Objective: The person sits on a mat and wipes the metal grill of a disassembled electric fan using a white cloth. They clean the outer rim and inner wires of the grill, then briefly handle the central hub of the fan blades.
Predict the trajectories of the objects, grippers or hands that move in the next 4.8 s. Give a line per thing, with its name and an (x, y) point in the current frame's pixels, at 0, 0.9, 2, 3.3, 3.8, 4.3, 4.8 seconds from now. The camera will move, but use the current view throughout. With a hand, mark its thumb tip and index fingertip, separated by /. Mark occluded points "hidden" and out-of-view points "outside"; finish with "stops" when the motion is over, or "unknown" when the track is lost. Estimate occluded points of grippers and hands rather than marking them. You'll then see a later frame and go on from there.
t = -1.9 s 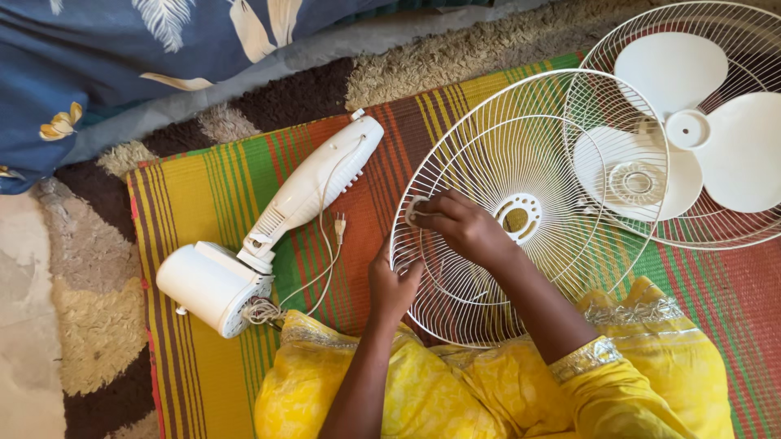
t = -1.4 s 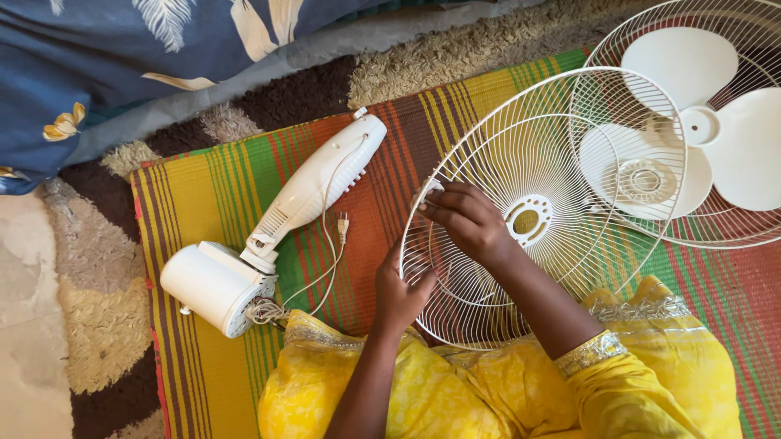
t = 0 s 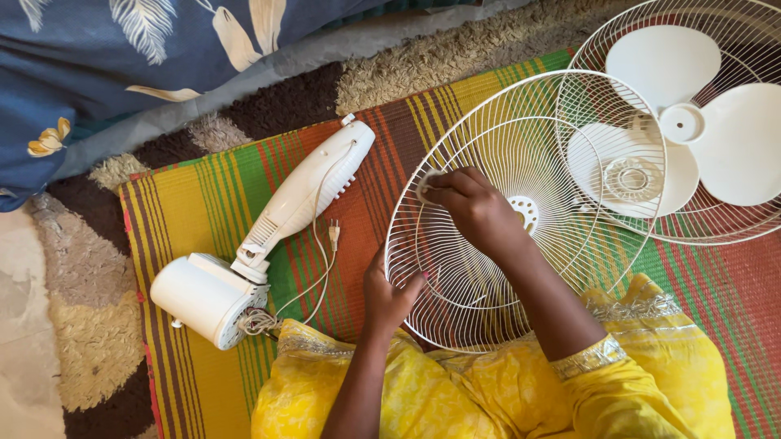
white wire fan grill with open center ring: (522, 213) (527, 212) (520, 216) (517, 223) (530, 194) (481, 236) (479, 207)
small white cloth: (427, 187) (438, 157) (436, 154) (446, 164) (438, 173) (380, 235) (387, 254)
left hand: (423, 270)/(408, 238) (429, 271)/(404, 235) (424, 264)/(409, 242) (415, 257)/(411, 252) (429, 266)/(417, 240) (383, 253)/(376, 217) (367, 241)/(374, 216)
right hand: (435, 196)/(427, 192) (442, 177)/(432, 167) (441, 166)/(432, 160) (438, 177)/(441, 163) (420, 181)/(427, 177) (383, 249)/(376, 252) (381, 261)/(376, 251)

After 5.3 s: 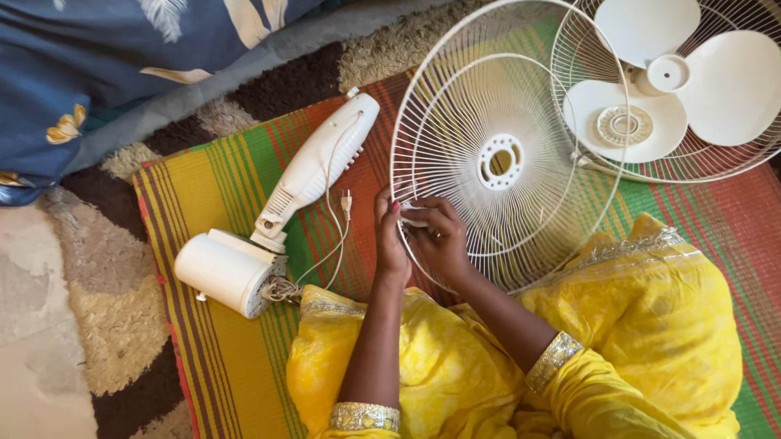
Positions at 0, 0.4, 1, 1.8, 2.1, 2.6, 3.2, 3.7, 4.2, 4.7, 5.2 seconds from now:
white wire fan grill with open center ring: (505, 154) (519, 167) stops
small white cloth: (412, 219) (424, 222) (426, 232) (433, 212) (425, 218) (441, 207) (437, 198) (430, 214) (453, 183) (437, 184) (430, 195)
left hand: (393, 205)/(400, 186) (398, 198)/(412, 192) (400, 199)/(414, 187) (406, 204)/(408, 184) (405, 202)/(409, 180) (407, 201)/(408, 182) (414, 207)/(415, 183) (412, 206)/(419, 188) (410, 203)/(421, 188) (413, 206)/(422, 191) (408, 201)/(420, 194)
right hand: (410, 228)/(407, 217) (419, 228)/(420, 212) (416, 236)/(415, 222) (429, 216)/(431, 202) (417, 225)/(418, 208) (439, 210)/(441, 195) (431, 203)/(437, 186) (423, 219)/(422, 201) (451, 187)/(454, 172) (428, 187)/(436, 179) (427, 198)/(425, 179)

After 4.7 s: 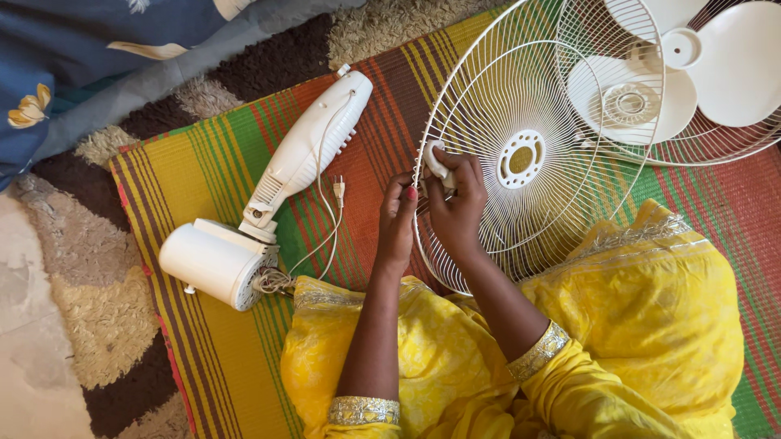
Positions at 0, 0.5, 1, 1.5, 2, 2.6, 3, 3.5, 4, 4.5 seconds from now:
white wire fan grill with open center ring: (532, 149) (530, 148) (522, 151) (512, 153) (501, 144) (487, 153) (491, 153) (512, 152) stops
small white cloth: (437, 166) (430, 178) (438, 145) (415, 159) (400, 186) (402, 253) (407, 242) (422, 218) (411, 239) (419, 243)
left hand: (411, 190)/(422, 173) (406, 184)/(419, 176) (402, 186)/(411, 179) (390, 190)/(405, 181) (365, 192)/(396, 190) (376, 187)/(387, 161) (373, 188)/(393, 160) (393, 207)/(408, 171) (391, 200)/(406, 164) (393, 207)/(413, 167)
right hand: (428, 169)/(436, 160) (426, 181)/(425, 161) (438, 149)/(443, 136) (411, 162)/(415, 151) (387, 202)/(397, 174) (393, 257)/(394, 234) (407, 250)/(398, 232) (413, 223)/(417, 208) (406, 248)/(403, 227) (417, 245)/(410, 232)

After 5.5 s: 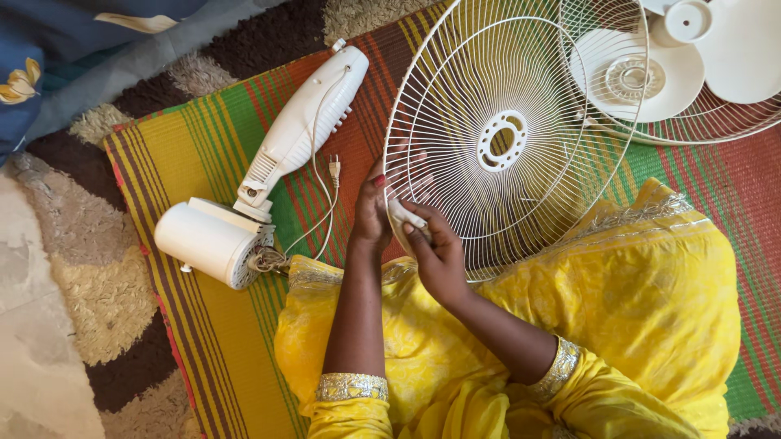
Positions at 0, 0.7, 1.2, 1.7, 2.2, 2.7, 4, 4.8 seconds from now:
white wire fan grill with open center ring: (510, 134) (511, 133) (507, 133) (507, 135) (504, 134) (509, 132) (506, 131) (493, 137)
small white cloth: (406, 217) (400, 196) (409, 200) (399, 186) (404, 194) (415, 167) (412, 149) (416, 148)
left hand: (380, 178)/(402, 143) (381, 176)/(403, 143) (378, 175)/(402, 146) (380, 174)/(402, 148) (377, 174)/(400, 149) (387, 173)/(408, 156) (385, 171)/(405, 157) (395, 169)/(369, 153)
right hand: (407, 227)/(403, 207) (395, 207)/(394, 182) (408, 204)/(404, 183) (396, 195)/(397, 172) (404, 198)/(400, 178) (405, 172)/(410, 155) (401, 153)/(407, 139) (418, 148)/(419, 132)

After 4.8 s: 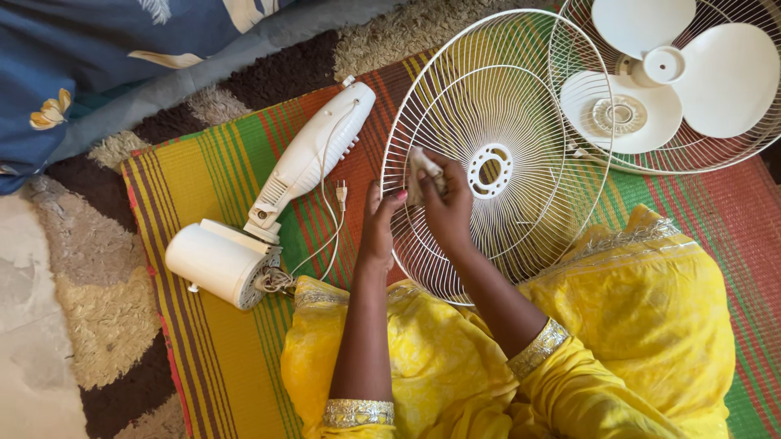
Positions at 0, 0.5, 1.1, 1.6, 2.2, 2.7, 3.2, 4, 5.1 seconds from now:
white wire fan grill with open center ring: (494, 163) (499, 145) (484, 152) (480, 159) (504, 158) (507, 154) (513, 158) (518, 157) (485, 163)
small white cloth: (422, 173) (417, 166) (401, 192) (398, 218) (425, 186) (416, 203) (438, 191) (429, 192) (415, 141)
left hand: (402, 193)/(376, 178) (403, 205)/(407, 187) (378, 197)/(395, 196) (374, 195)/(401, 205) (408, 217)/(416, 177) (407, 225)/(416, 198) (411, 235)/(419, 179) (415, 227)/(423, 178) (388, 206)/(391, 186)
right hand: (424, 173)/(425, 158) (411, 175)/(416, 155) (402, 206)/(396, 179) (391, 224)/(387, 204) (421, 194)/(425, 170) (407, 210)/(408, 183) (439, 195)/(441, 175) (432, 194)/(433, 170) (416, 151)/(415, 133)

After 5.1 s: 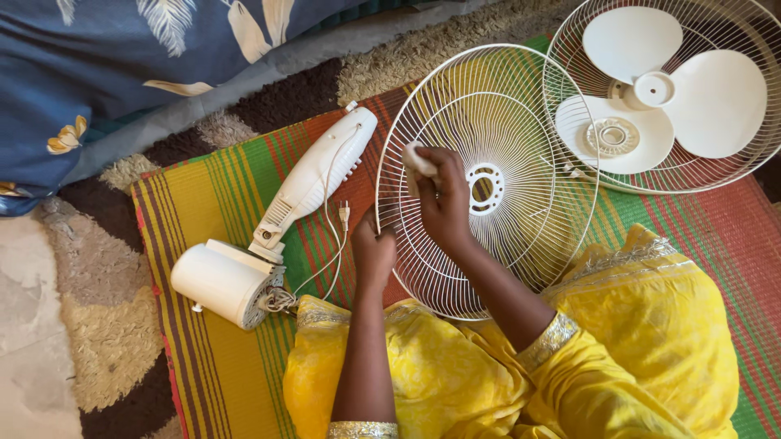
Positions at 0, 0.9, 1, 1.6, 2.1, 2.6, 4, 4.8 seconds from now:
white wire fan grill with open center ring: (486, 184) (486, 185) (488, 186) (488, 186) (489, 186) (485, 191) (499, 190) (531, 223)
small white cloth: (419, 163) (443, 95) (446, 93) (398, 150) (450, 99) (539, 105) (519, 68) (568, 126)
left hand: (392, 226)/(394, 206) (385, 231)/(384, 197) (385, 233)/(383, 198) (387, 227)/(385, 199) (389, 231)/(391, 200) (383, 230)/(387, 205) (400, 227)/(374, 209) (444, 188)/(428, 155)
right hand: (419, 172)/(418, 155) (440, 97)/(447, 88) (442, 93)/(450, 84) (397, 165)/(397, 149) (447, 113)/(446, 107) (546, 122)/(546, 107) (532, 78)/(522, 80) (578, 135)/(585, 125)

